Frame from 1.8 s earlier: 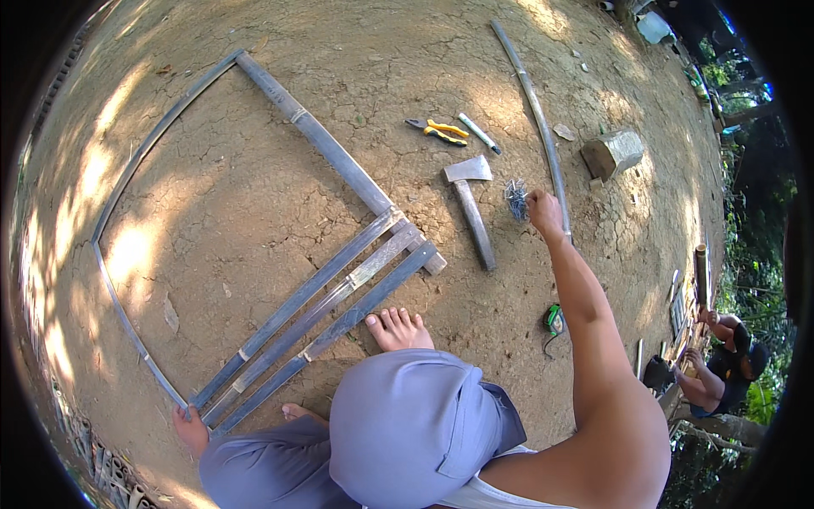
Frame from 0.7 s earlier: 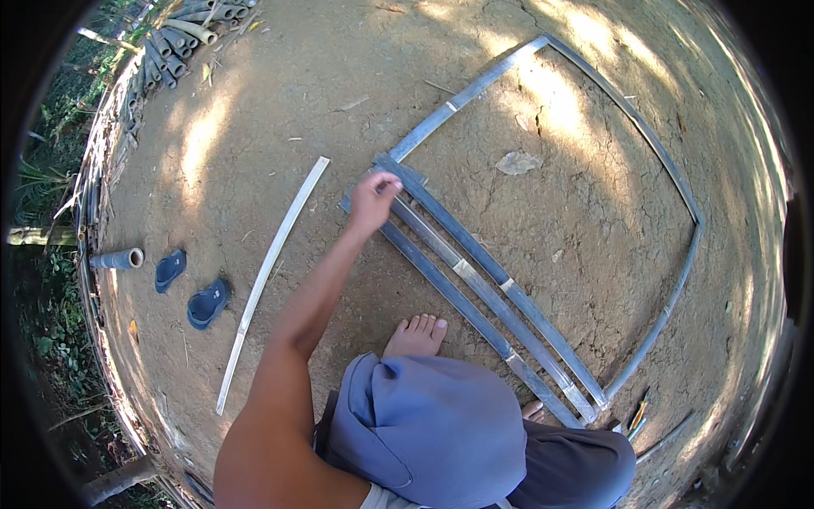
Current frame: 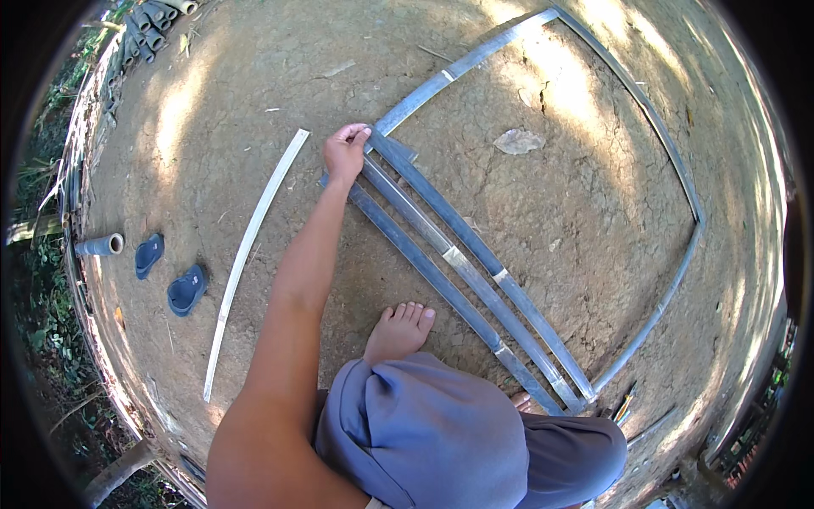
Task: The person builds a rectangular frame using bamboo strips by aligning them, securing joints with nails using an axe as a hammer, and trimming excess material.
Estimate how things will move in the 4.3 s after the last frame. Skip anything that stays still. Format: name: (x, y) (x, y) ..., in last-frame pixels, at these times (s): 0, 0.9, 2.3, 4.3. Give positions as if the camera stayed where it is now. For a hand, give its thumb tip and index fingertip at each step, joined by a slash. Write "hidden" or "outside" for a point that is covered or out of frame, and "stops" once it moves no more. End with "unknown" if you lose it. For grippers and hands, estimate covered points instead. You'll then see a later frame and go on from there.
axe with dark handle: hidden (400, 111) (389, 128) (443, 173)
left hand: (367, 131)/(365, 127) (377, 134)/(373, 132) (379, 143)/(376, 139) (382, 139)/(381, 138)
right hand: (603, 410)/(616, 408) (418, 160)/(431, 122) (395, 161)/(401, 124) (436, 191)/(455, 177)

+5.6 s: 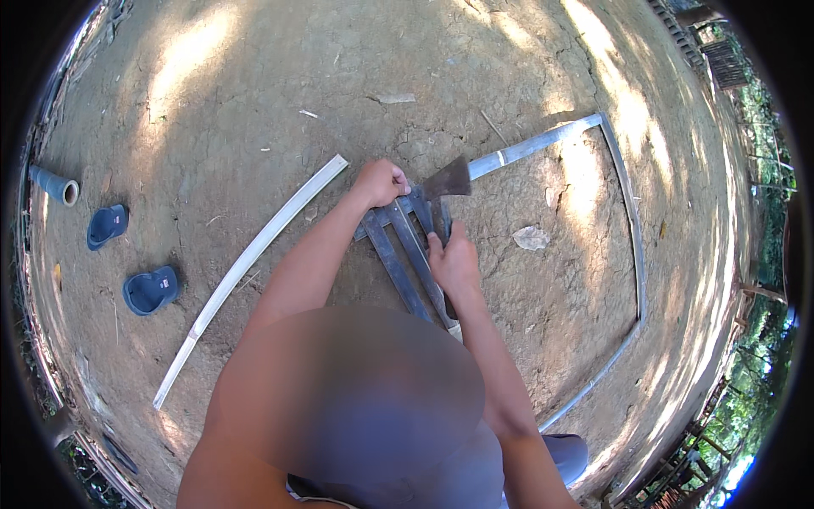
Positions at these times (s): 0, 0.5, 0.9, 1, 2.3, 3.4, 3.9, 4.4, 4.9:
axe with dark handle: (440, 210) (457, 216) (526, 200) (515, 206) (518, 268) stops
rectangular bamboo frame: (458, 299) (458, 299) (458, 299) (458, 299) (503, 356) (468, 326) (491, 363) (481, 345) (488, 351)
left hand: (407, 189)/(403, 184) (408, 189)/(404, 187) (398, 186)/(392, 180) (391, 190)/(385, 183) (414, 165)/(401, 183) (398, 158)/(389, 162) (395, 144)/(367, 140) (390, 157)/(375, 157) (408, 158)/(380, 166)
right hand: (437, 226)/(455, 224) (427, 237)/(449, 223) (464, 208)/(486, 204) (463, 210)/(484, 206) (533, 396)/(540, 380) (522, 442)/(530, 444) (516, 436)/(511, 434) (518, 439)/(514, 436) (536, 434)/(526, 435)

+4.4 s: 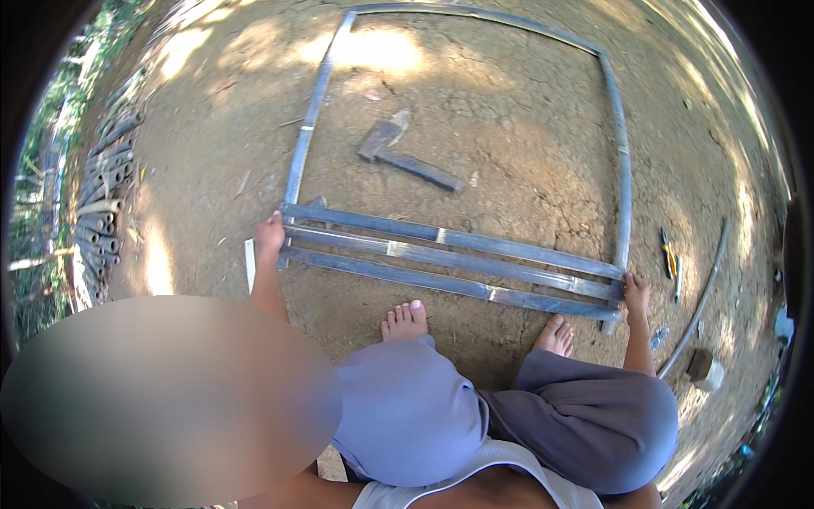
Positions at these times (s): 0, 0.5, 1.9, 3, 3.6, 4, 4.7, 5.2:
rectangular bamboo frame: (458, 239) (461, 238) (446, 244) (417, 242) stops
pale bamboo strip: (251, 274) (251, 274) (251, 274) (251, 274) (274, 373) (284, 344) (324, 341) (332, 312)
left hand: (277, 211)/(278, 219) (272, 204)/(278, 222) (311, 378)/(302, 374) outside (291, 369)/(281, 369) (274, 345)/(265, 344) (310, 339)/(313, 331) (315, 297)/(326, 310)
right hand: (628, 275)/(624, 276) (633, 254)/(630, 263) (626, 255)/(627, 263) (534, 134)/(531, 102) (425, 205)/(406, 197) (416, 205)/(405, 194) (317, 189)/(310, 178) (430, 182)/(429, 157)

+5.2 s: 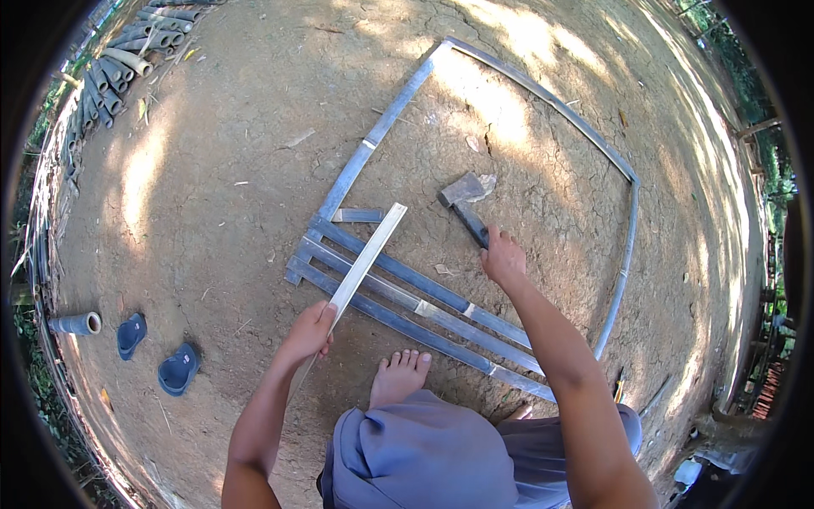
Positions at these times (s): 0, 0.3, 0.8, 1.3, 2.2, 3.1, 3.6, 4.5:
axe with dark handle: (469, 218) (464, 224) (458, 236) (462, 243) (455, 230) (477, 200) (504, 232) (504, 232)
pale bamboo strip: (328, 321) (345, 304) (359, 311) (367, 314) (357, 314) (333, 279) (593, 313) (608, 444)
dark grey bamboo strip: (656, 396) (656, 396) (656, 396) (656, 396) (656, 396) (656, 396) (656, 396) (599, 471)
left hand: (334, 306)/(336, 323) (355, 286)/(352, 303) (364, 295)/(358, 312) (371, 302)/(366, 317) (369, 292)/(363, 308) (326, 284)/(318, 285) (539, 290)/(563, 274) (437, 253)/(439, 241)
right hand: (483, 252)/(494, 230) (461, 243)/(462, 241) (448, 265)/(457, 258) (446, 268)/(455, 260) (477, 270)/(478, 234) (463, 240)/(480, 209) (590, 385)/(600, 375) (554, 479)/(555, 478)

